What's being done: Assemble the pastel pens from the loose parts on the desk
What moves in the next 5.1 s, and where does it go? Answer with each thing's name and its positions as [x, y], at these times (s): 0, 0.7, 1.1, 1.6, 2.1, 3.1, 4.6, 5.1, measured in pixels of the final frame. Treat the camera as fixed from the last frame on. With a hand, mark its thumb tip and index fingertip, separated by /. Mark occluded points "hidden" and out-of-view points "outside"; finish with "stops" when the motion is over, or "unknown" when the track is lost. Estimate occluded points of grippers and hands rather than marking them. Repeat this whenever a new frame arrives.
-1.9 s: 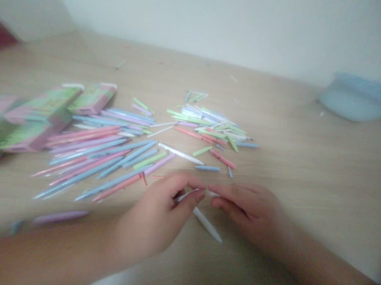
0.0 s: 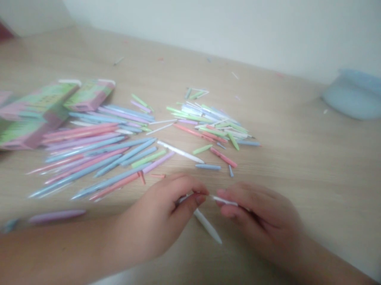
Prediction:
white pen barrel: [186, 197] [186, 198] [185, 197] [190, 194] [197, 192] hidden hidden [177, 175]
white pen: [208, 226] [208, 226] [208, 226] [208, 226] [208, 226] [210, 176] [214, 171] [225, 159]
thin white pen insert: [225, 201] [216, 200] [216, 204] [225, 193] hidden hidden hidden hidden
left hand: [201, 196]/[211, 200] [202, 196]/[211, 202] [200, 198]/[204, 210] [202, 194]/[204, 190] [200, 194]/[207, 186] [180, 180]/[186, 200] unknown
right hand: [221, 211]/[214, 200] [219, 215]/[203, 192] [216, 214]/[204, 202] [235, 193]/[221, 192] [225, 196]/[220, 183] [225, 188]/[220, 193] [221, 176]/[218, 200] [219, 179]/[212, 181]

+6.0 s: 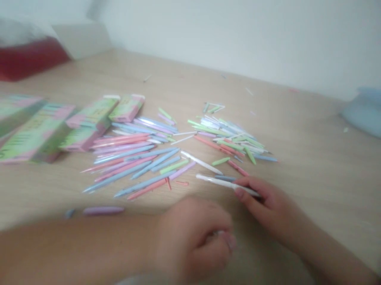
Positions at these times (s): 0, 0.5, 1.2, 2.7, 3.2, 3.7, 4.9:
white pen barrel: [219, 234] [228, 245] hidden hidden hidden [217, 208] [212, 220]
white pen: [226, 184] [238, 139] [187, 132] stops
white pen front section: hidden hidden hidden hidden hidden [246, 103] [284, 215]
white ink refill: hidden hidden hidden hidden hidden [233, 118] [245, 215]
left hand: [232, 244]/[213, 250] [237, 262]/[225, 255] [230, 255]/[225, 244] unknown
right hand: [235, 188]/[231, 190] [255, 141]/[254, 146] [204, 124]/[207, 123] [212, 106]/[213, 103] [212, 110]/[213, 107] [234, 107]/[234, 120] [262, 207]/[256, 212]

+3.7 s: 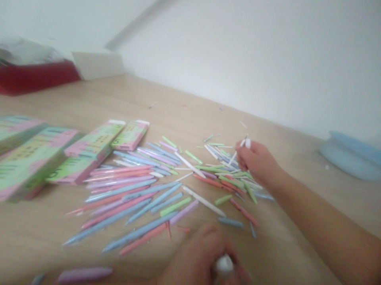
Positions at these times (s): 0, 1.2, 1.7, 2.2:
white pen barrel: [223, 265] [218, 284] [208, 262] [205, 265]
white pen front section: [247, 144] [301, 284] outside outside
white ink refill: [235, 155] [257, 279] [256, 258] [253, 260]
left hand: [242, 280]/[234, 271] outside [230, 260]/[223, 273] [230, 262]/[222, 270]
right hand: [236, 146]/[236, 157] [275, 270]/[270, 278] [308, 263]/[309, 267] [298, 265]/[300, 263]

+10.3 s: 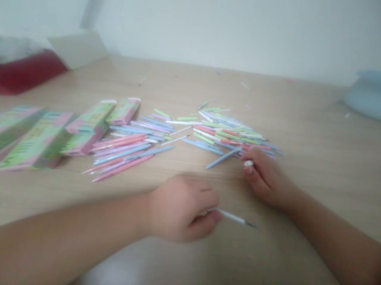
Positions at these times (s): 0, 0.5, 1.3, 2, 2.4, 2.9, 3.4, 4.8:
white pen barrel: hidden hidden hidden hidden hidden [209, 186] [200, 168] [206, 177]
white pen front section: [248, 164] [239, 188] [230, 189] [217, 189] [217, 190] hidden hidden hidden
white ink refill: [235, 218] [214, 184] [214, 187] [208, 187] [209, 189] [216, 179] [223, 171] [229, 159]
left hand: [216, 215]/[202, 217] [206, 184]/[195, 189] [206, 186]/[196, 190] [211, 192]/[213, 185] [211, 193]/[218, 185] [204, 190]/[216, 177] [206, 172]/[201, 167] [209, 180]/[208, 172]
right hand: [243, 168]/[240, 164] [236, 190]/[246, 197] [229, 192]/[236, 198] [218, 196]/[222, 198] [216, 195]/[218, 196] [223, 196]/[220, 194] [234, 178]/[237, 185] [237, 168]/[242, 179]

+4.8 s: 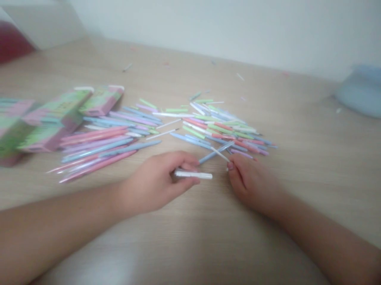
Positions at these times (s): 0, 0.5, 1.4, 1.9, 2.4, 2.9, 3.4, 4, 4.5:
white pen barrel: [194, 175] [193, 176] [194, 186] [193, 186] hidden hidden hidden hidden hidden
white ink refill: [220, 154] [224, 150] [218, 158] [204, 171] [207, 168] [198, 174] [204, 179] stops
left hand: [197, 178]/[197, 169] [189, 179]/[194, 178] [196, 188]/[191, 187] [199, 189]/[200, 185] [193, 196]/[191, 198] [196, 197]/[193, 199] [194, 197]/[194, 199] [198, 203]/[193, 199] [199, 203]/[193, 200]
right hand: [228, 165]/[233, 176] [230, 162]/[232, 171] [224, 167]/[221, 172] [215, 183]/[214, 195] [216, 180]/[217, 192] [212, 180]/[207, 182] [230, 164]/[222, 152] [194, 112]/[197, 111] [204, 111]/[196, 104]

